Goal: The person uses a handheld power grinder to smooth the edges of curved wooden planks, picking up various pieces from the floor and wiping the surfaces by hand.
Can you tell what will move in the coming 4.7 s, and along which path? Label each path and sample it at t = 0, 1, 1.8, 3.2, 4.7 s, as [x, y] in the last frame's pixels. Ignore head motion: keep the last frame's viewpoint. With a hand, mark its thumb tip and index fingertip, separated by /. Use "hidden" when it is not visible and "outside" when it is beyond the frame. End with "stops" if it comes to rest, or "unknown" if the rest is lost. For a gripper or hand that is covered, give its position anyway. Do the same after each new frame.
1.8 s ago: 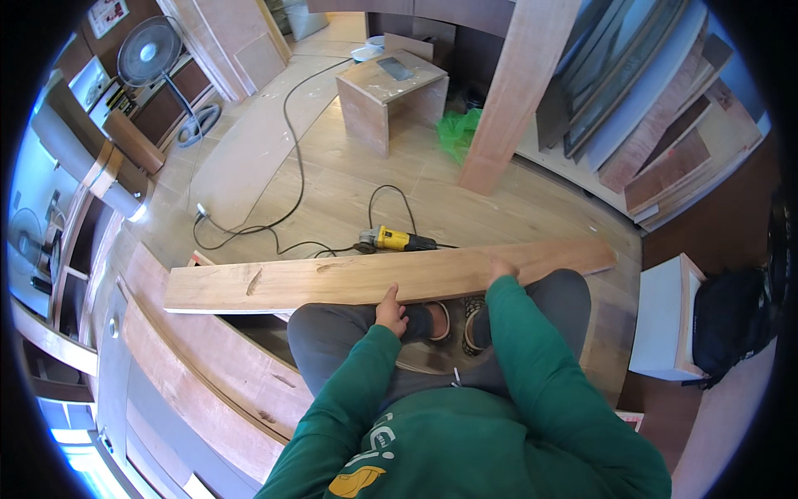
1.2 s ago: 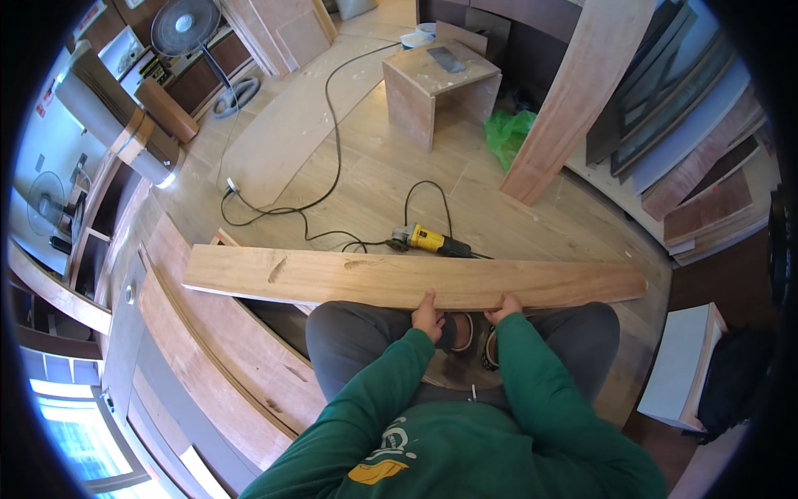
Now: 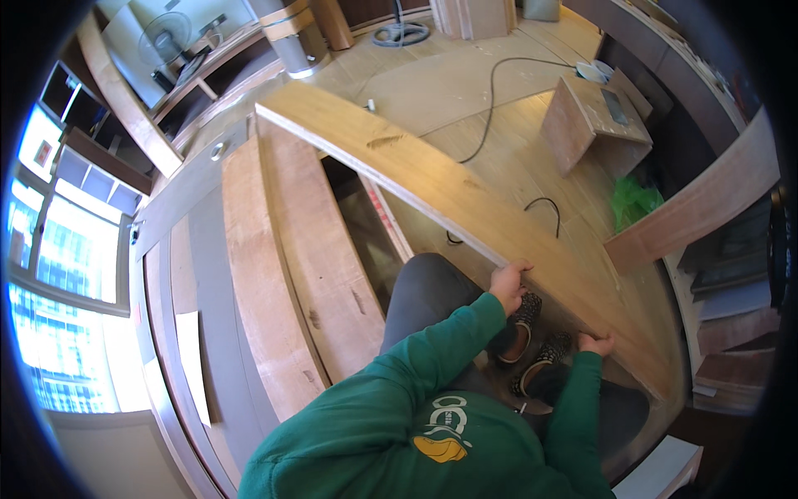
thick knotted wooden plank: [474, 215] [322, 275] [323, 325] [347, 326] [354, 278]
left hand: [526, 263]/[522, 261] [230, 302]/[236, 287] [227, 399]/[234, 382] [290, 401]/[316, 398] [308, 342]/[308, 349]
right hand: [612, 330]/[603, 324] [570, 311]/[559, 296] [467, 261]/[458, 253] [382, 270]/[386, 276] [361, 332]/[364, 308]

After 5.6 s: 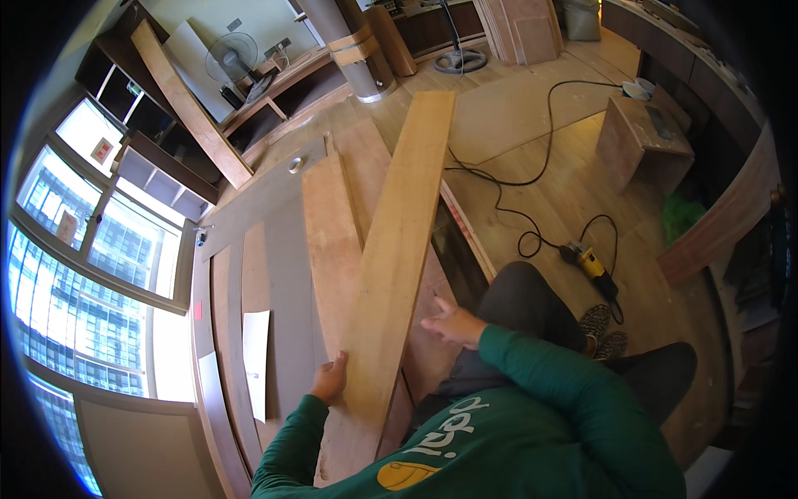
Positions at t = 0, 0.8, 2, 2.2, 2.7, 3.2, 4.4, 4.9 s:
thick knotted wooden plank: [389, 281] [326, 287] [334, 218] stops
wide thin plywood board: [733, 215] [733, 215] [733, 215] [733, 215] [733, 215] [742, 200] hidden hidden
left hand: [342, 354]/[348, 371] [303, 323]/[303, 342] [541, 270]/[539, 259] [542, 279]/[535, 265] [537, 271]/[527, 266] [532, 273]/[522, 269] [670, 209]/[677, 186] unknown
right hand: [423, 320]/[433, 307] [628, 294]/[634, 273] [656, 293]/[658, 290] [656, 302]/[660, 296] unknown

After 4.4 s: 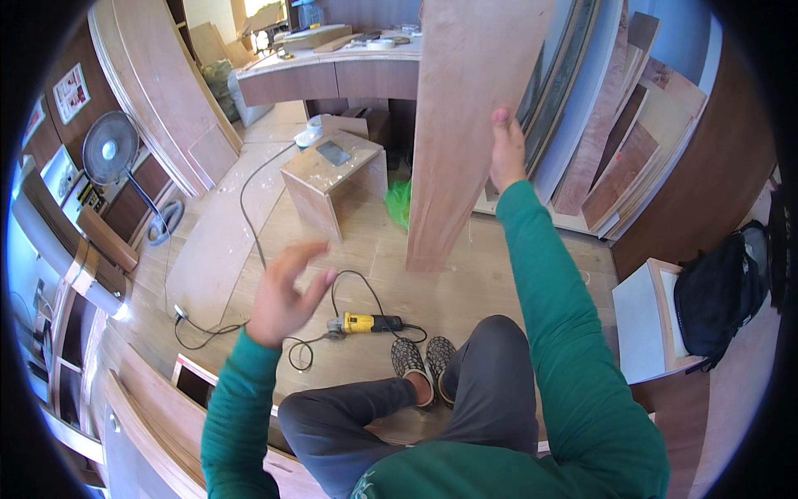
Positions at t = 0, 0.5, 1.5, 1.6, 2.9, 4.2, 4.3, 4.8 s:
wide thin plywood board: [468, 100] [376, 36] [165, 269] [167, 275] [298, 409] [288, 427] stops
right hand: [503, 109]/[492, 107] [444, 156]/[435, 151] [418, 240]/[426, 245] [419, 244]/[427, 248] [343, 365]/[366, 362] [345, 372]/[363, 368] stops

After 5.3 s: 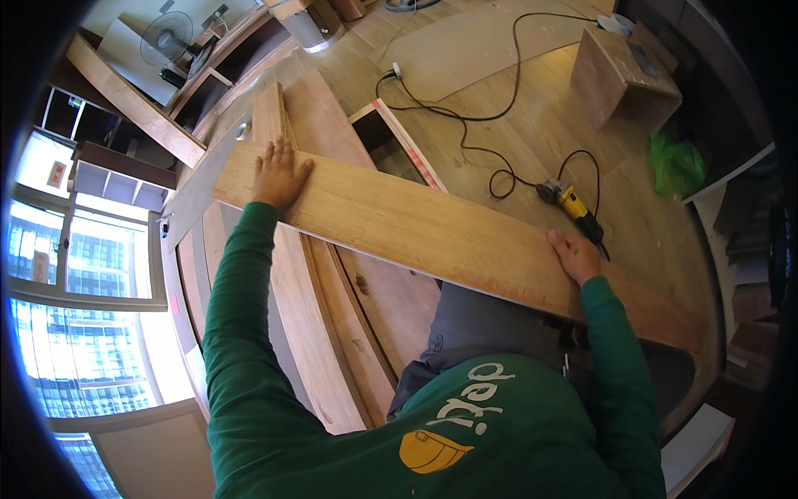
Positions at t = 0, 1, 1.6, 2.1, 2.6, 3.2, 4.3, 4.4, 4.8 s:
wide thin plywood board: [455, 241] [456, 242] [455, 240] [454, 240] [455, 241] [486, 253] [513, 264] [519, 265] [521, 266]
left hand: [309, 162]/[284, 138] [291, 190]/[272, 167] [254, 161]/[230, 154] [288, 158]/[266, 140] [260, 162]/[240, 152] [356, 192]/[339, 154] [547, 316]/[561, 277] [552, 329]/[570, 295] [529, 275]/[545, 245]
right hand: [550, 235]/[564, 254] [552, 234]/[561, 253] [551, 234]/[564, 252] [551, 232]/[565, 253] [552, 235]/[565, 253] [548, 235]/[561, 256] [563, 228]/[554, 243] [576, 223]/[560, 239] [576, 222]/[558, 236]

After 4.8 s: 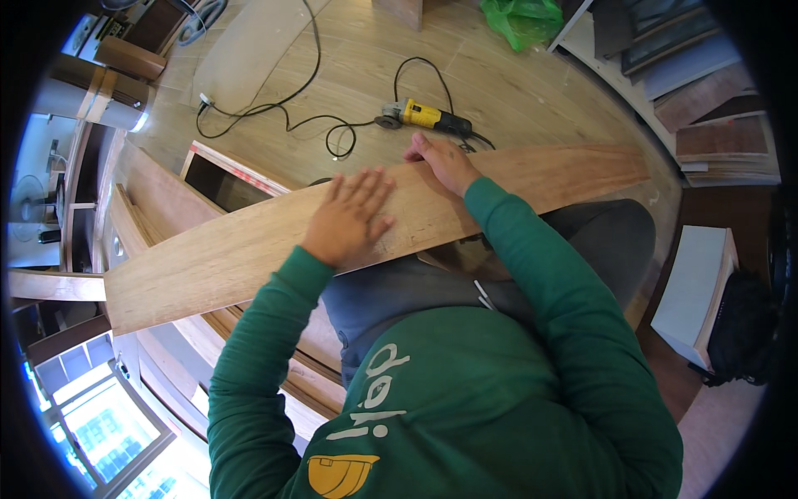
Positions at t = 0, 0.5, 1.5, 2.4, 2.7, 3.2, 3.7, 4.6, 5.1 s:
wide thin plywood board: [380, 215] [413, 206] [481, 197] [494, 197] [486, 194] [476, 193] [447, 196] stops
left hand: [389, 220]/[390, 180] [343, 208]/[335, 168] [338, 216]/[327, 175] [338, 214]/[323, 175] [340, 215]/[325, 177] [342, 213]/[330, 173] [344, 210]/[332, 172] [401, 176]/[389, 149] [447, 158]/[410, 166]
right hand: [414, 136]/[410, 159] [431, 191]/[435, 153] [564, 150]/[576, 148] [607, 171]/[621, 188] [585, 159]/[601, 169] [525, 147]/[543, 140] [420, 194]/[430, 157] [558, 180]/[552, 177] [564, 176]/[557, 174]

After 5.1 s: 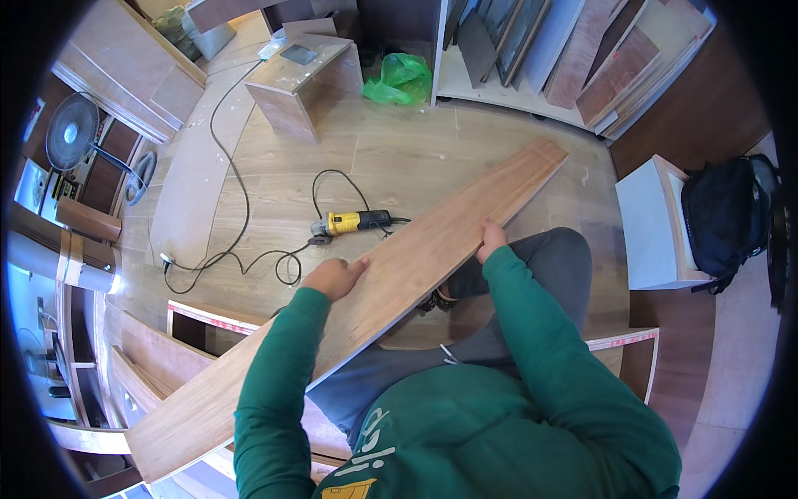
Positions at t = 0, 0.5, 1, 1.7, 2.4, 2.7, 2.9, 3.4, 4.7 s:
wide thin plywood board: [380, 284] [369, 285] [418, 287] [418, 310] [432, 300] [450, 285] [456, 279] [464, 272] [461, 280]
left hand: [365, 259]/[343, 276] [268, 330]/[262, 345] [268, 354]/[269, 360] [271, 359]/[269, 370] [270, 360]/[263, 377] stops
right hand: [481, 216]/[476, 217] [442, 241]/[421, 254] [471, 280]/[447, 292] [509, 308]/[502, 293] [512, 222]/[517, 176] unknown

